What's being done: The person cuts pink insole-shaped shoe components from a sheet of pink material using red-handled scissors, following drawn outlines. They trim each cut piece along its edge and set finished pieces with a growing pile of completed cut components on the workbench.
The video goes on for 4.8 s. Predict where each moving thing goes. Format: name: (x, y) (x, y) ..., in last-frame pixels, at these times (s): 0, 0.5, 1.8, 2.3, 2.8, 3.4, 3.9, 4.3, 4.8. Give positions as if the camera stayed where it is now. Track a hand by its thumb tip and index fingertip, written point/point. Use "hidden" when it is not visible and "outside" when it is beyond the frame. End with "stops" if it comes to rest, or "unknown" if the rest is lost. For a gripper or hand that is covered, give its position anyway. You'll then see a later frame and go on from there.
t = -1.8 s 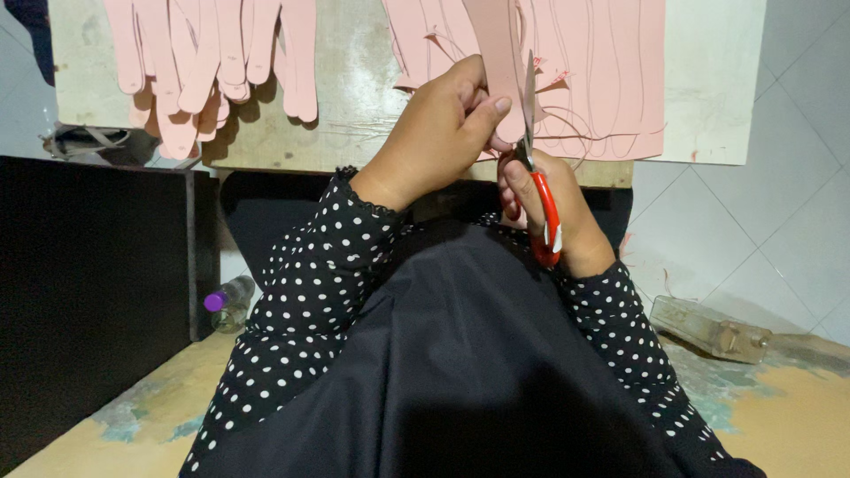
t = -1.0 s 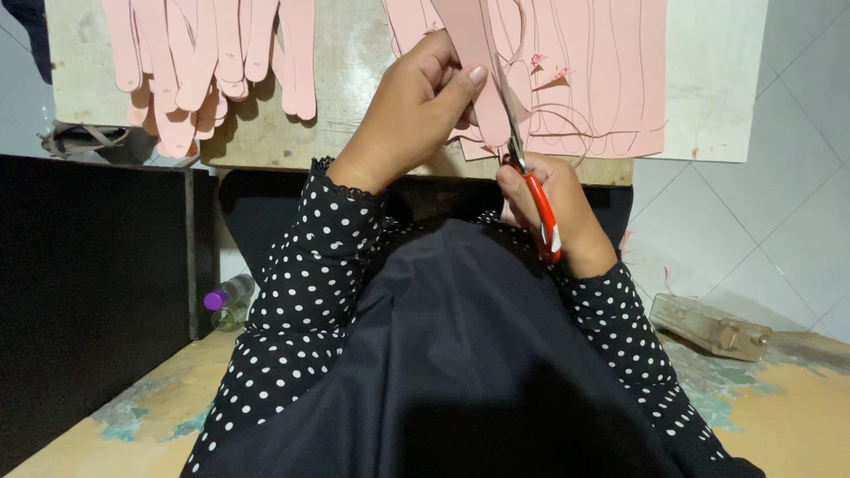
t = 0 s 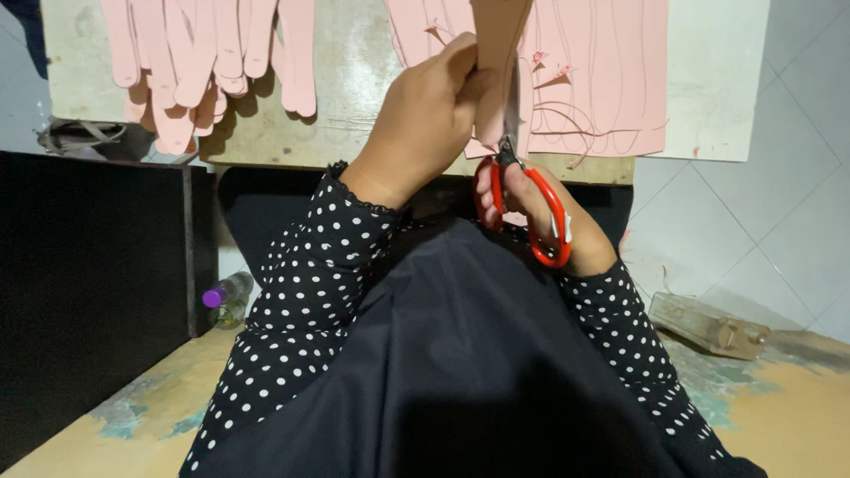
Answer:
red-handled scissors: (510, 159) (527, 162) (533, 184) (530, 188) (536, 199) (533, 184) (533, 123) (539, 115) (533, 115)
pink insole-shaped piece: (497, 50) (500, 55) (497, 61) (494, 59) (506, 67) (496, 81) (508, 89) stops
left hand: (489, 73)/(487, 59) (505, 86)/(500, 92) (498, 78)/(502, 77) (500, 73)/(499, 76) (511, 90)/(519, 85) (497, 78)/(502, 71) (509, 81)/(511, 75) (516, 98)/(519, 88) (512, 98)/(515, 89)
right hand: (512, 166)/(486, 195) (499, 181)/(492, 176) (497, 182)/(499, 191) (498, 172)/(500, 190) (507, 171)/(505, 182) (498, 174)/(495, 180) (503, 166)/(502, 181) (507, 168)/(503, 167) (509, 167)/(510, 178)

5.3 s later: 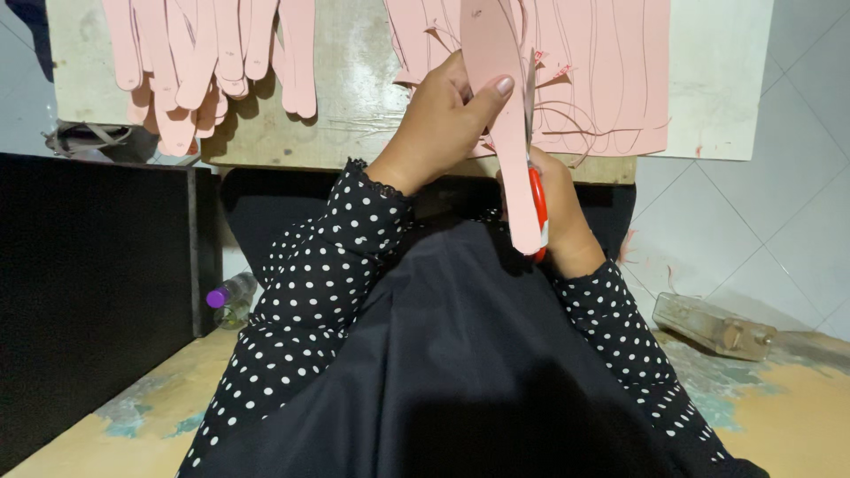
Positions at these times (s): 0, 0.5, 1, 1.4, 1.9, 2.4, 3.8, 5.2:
red-handled scissors: (533, 166) (531, 127) (530, 150) (526, 149) (524, 149) (522, 153) (529, 152) (526, 142)
pink insole-shaped piece: (506, 117) (521, 109) (525, 119) (508, 117) (505, 125) (506, 148) (511, 164) (466, 178)
left hand: (509, 80)/(508, 70) (510, 73)/(515, 63) (511, 79)/(509, 74) (503, 79)/(508, 78) (502, 100)/(511, 94) (500, 70)/(510, 64) (515, 89)/(525, 86) (495, 117)/(509, 120)
right hand: (506, 170)/(494, 165) (507, 161)/(500, 168) (504, 158)/(493, 142) (502, 159)/(491, 150) (496, 147)/(485, 146) (504, 175)/(487, 165) (510, 156)/(498, 167) (509, 158)/(509, 177)

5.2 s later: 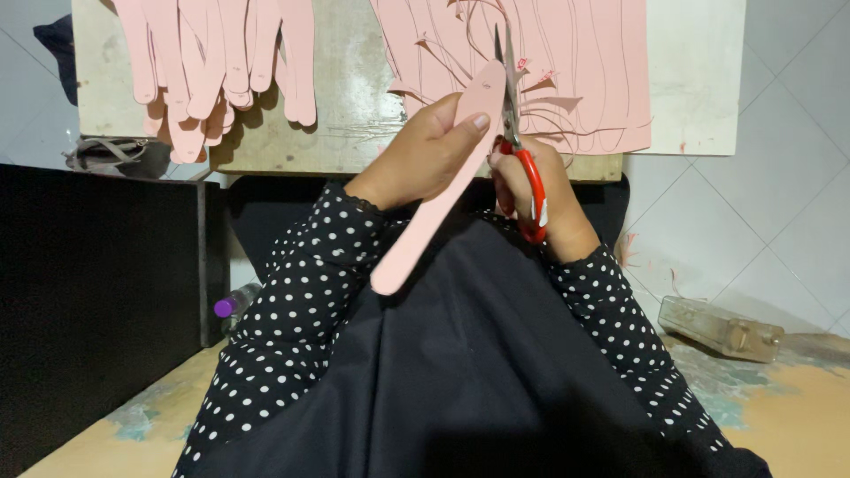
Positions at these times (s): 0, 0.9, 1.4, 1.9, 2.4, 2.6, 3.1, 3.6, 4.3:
red-handled scissors: (515, 143) (575, 106) (576, 115) (574, 113) (575, 116) (606, 108) (657, 32) (649, 70) (578, 86)
pink insole-shaped piece: (454, 173) (312, 78) (275, 25) stops
pink insole-shaped piece: hidden (505, 142) (505, 142) (505, 142) (509, 145) (500, 140) (524, 61) (554, 1) (486, 10)
left hand: (484, 120)/(498, 123) (331, 27)/(298, 3) (396, 33)/outside (522, 171)/(487, 145) (517, 195)/(496, 166) (498, 195)/(494, 173) (417, 115)/(420, 97) (484, 20)/outside (484, 37)/(481, 25)
right hand: (500, 159)/(500, 177) (555, 89)/(544, 104) (555, 96)/(545, 111) (552, 94)/(539, 113) (549, 96)/(542, 108) (593, 82)/(575, 98) (597, 38)/(598, 27) (583, 44)/(601, 20) (518, 94)/(520, 95)

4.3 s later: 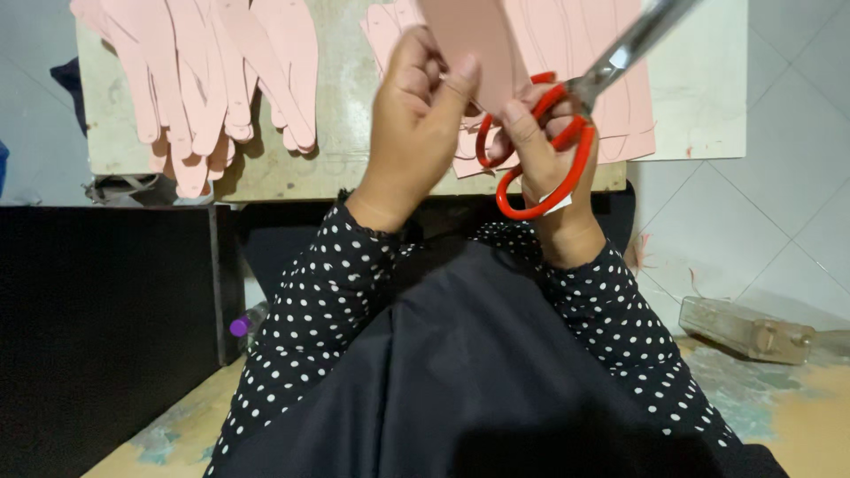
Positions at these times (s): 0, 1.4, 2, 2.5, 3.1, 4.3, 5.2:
red-handled scissors: (574, 101) (506, 149) (502, 150) (508, 151) (502, 146) (496, 159) (502, 156)
pink insole-shaped piece: (471, 37) (454, 44) (443, 45) (459, 50) (447, 52) (454, 64) (462, 71)
left hand: (473, 60)/(471, 48) (461, 74)/(451, 59) (454, 72)/(445, 54) (469, 90)/(458, 73) (452, 74)/(448, 67) (460, 76)/(450, 78) (468, 86)/(460, 85)
right hand: (513, 112)/(516, 112) (478, 160)/(472, 173) (476, 157)/(479, 183) (480, 159)/(477, 169) (478, 157)/(477, 174) (478, 177)/(471, 184) (480, 165)/(471, 174)

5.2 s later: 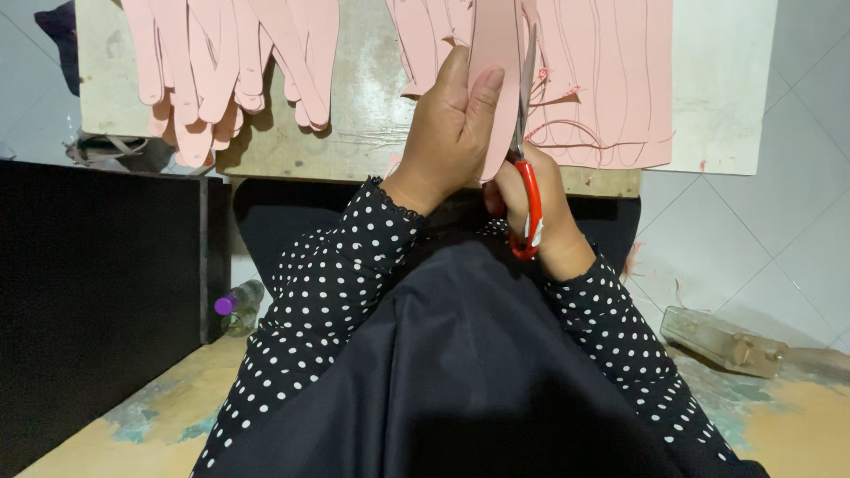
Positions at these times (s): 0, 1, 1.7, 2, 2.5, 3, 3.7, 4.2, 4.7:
red-handled scissors: (519, 153) (525, 149) (509, 164) (511, 169) (508, 165) (520, 167) (525, 164) (525, 160) (520, 149)
pink insole-shaped piece: (497, 60) (502, 67) (473, 95) (479, 102) (475, 101) (493, 116) (502, 121) (499, 116) (496, 142)
left hand: (496, 76)/(486, 74) (504, 86)/(495, 86) (462, 57)/(472, 69) (469, 70)/(472, 80) (463, 65)/(467, 70) (483, 84)/(496, 78) (495, 93)/(511, 83) (490, 89)/(505, 80) (479, 80)/(490, 82)
right hand: (496, 159)/(485, 168) (506, 151)/(498, 173) (482, 175)/(471, 163) (476, 180)/(470, 168) (482, 173)/(473, 175) (487, 174)/(479, 166) (487, 176)/(480, 167) (493, 166)/(488, 172) (486, 183)/(481, 182)

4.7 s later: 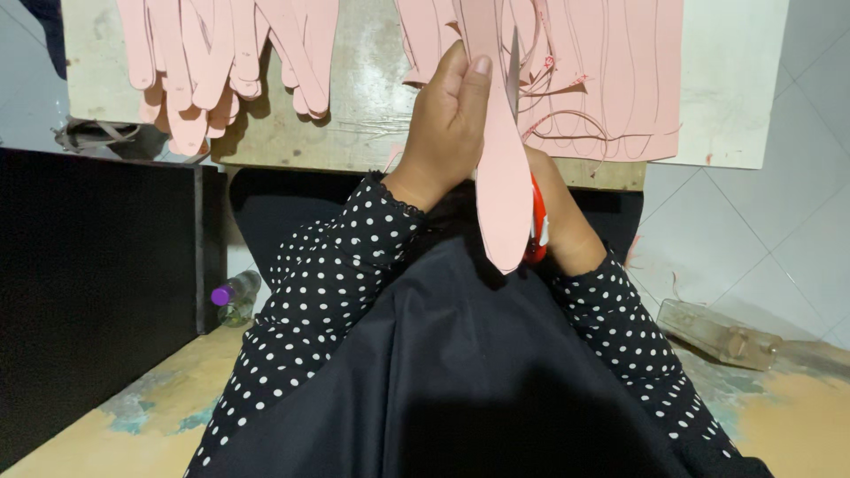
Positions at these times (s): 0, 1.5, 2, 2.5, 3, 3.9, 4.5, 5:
red-handled scissors: (523, 139) (513, 146) (513, 90) (526, 104) (536, 134) (531, 126) (591, 109) (565, 121)
pink insole-shaped piece: (499, 133) (494, 155) (512, 162) (518, 174) (517, 187) (471, 195) (420, 126) (394, 44)
left hand: (483, 68)/(494, 70) (479, 55)/(484, 75) (486, 65)/(491, 75) (503, 77)/(511, 85) (513, 90)/(525, 91) (499, 98)/(508, 109) (490, 109)/(512, 124) (493, 89)/(510, 93)
right hand: (488, 175)/(483, 174) (483, 168)/(482, 166) (489, 168)/(493, 184) (498, 152)/(494, 161) (500, 151)/(500, 148) (516, 151)/(518, 170) (538, 110)/(526, 115) (524, 125)/(521, 127)

